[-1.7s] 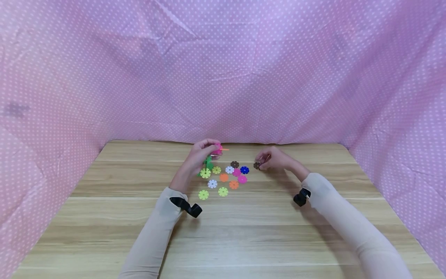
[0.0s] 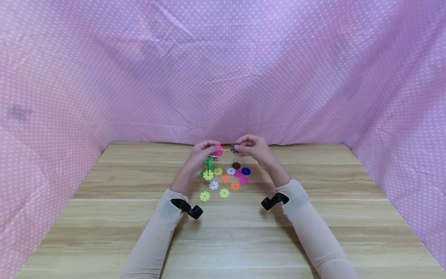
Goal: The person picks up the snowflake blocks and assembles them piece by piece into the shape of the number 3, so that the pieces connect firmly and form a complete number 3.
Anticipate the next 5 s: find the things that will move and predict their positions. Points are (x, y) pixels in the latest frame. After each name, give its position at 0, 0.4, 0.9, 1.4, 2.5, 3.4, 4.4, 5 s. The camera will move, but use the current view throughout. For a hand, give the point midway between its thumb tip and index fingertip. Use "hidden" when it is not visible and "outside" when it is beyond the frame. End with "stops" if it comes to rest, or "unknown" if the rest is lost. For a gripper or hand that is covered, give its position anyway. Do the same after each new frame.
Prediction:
right hand: (234, 146) (233, 148) (232, 149) (232, 149) (232, 148) (239, 153) (243, 172) (245, 170)

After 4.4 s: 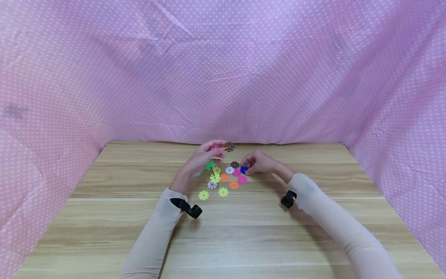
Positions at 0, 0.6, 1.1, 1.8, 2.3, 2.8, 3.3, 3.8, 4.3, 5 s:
brown snowflake block: (230, 146) (228, 144) (226, 142) (227, 143) (223, 148) (222, 147) (222, 148) (224, 149) (216, 150) (214, 149)
blue snowflake block: (245, 170) (247, 169) (240, 152) (235, 144) (231, 149) (231, 147) (230, 148) (230, 149) (223, 148) (221, 146)
right hand: (242, 171) (244, 170) (238, 150) (236, 145) (230, 150) (230, 149) (230, 148) (230, 149) (233, 147) (239, 181)

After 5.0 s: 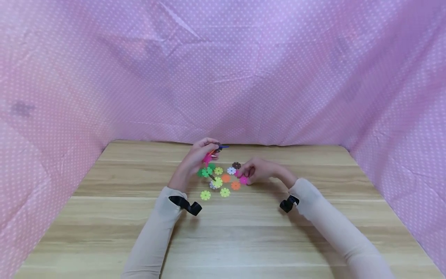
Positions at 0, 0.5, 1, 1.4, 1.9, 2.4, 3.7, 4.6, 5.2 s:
pink snowflake block: (244, 180) (245, 178) (242, 146) (240, 146) (237, 148) (236, 147) (233, 147) (228, 143) (227, 142)
right hand: (241, 181) (243, 180) (240, 145) (241, 146) (237, 148) (235, 146) (232, 148) (233, 188) (236, 181)

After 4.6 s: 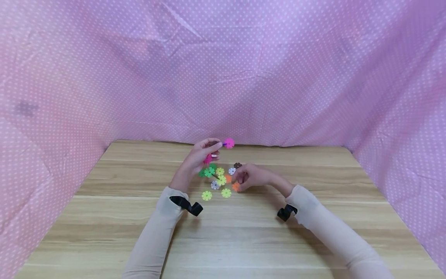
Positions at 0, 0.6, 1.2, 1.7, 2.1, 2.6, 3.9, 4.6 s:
chain of colorful snowflake blocks: (208, 160) (209, 162) (212, 163) (215, 165) (214, 168) (212, 168) (217, 174) (198, 166)
brown snowflake block: hidden hidden hidden hidden (220, 156) (219, 156) (220, 162) (198, 156)
blue snowflake block: (224, 144) (223, 144) (225, 144) (227, 145) (226, 150) (224, 151) (224, 159) (205, 151)
pink snowflake block: (229, 143) (228, 143) (229, 142) (231, 144) (230, 146) (229, 146) (229, 153) (210, 145)
orange snowflake block: (236, 187) (238, 182) (240, 145) (241, 145) (239, 147) (237, 147) (237, 153) (218, 144)
left hand: (219, 144) (221, 142) (222, 142) (225, 144) (225, 145) (224, 144) (226, 151) (208, 145)
right hand: (234, 188) (238, 182) (241, 145) (242, 146) (239, 148) (237, 148) (234, 153) (238, 165)

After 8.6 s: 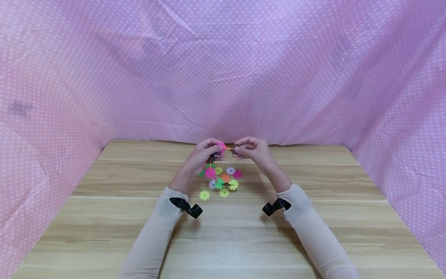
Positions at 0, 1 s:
chain of colorful snowflake blocks: (210, 168) (200, 164)
brown snowflake block: (211, 159) (199, 155)
blue snowflake block: (217, 155) (205, 149)
pink snowflake block: (222, 147) (210, 143)
orange snowflake block: (229, 149) (218, 144)
brown snowflake block: (236, 150) (225, 144)
left hand: (220, 146) (209, 142)
right hand: (233, 147) (236, 177)

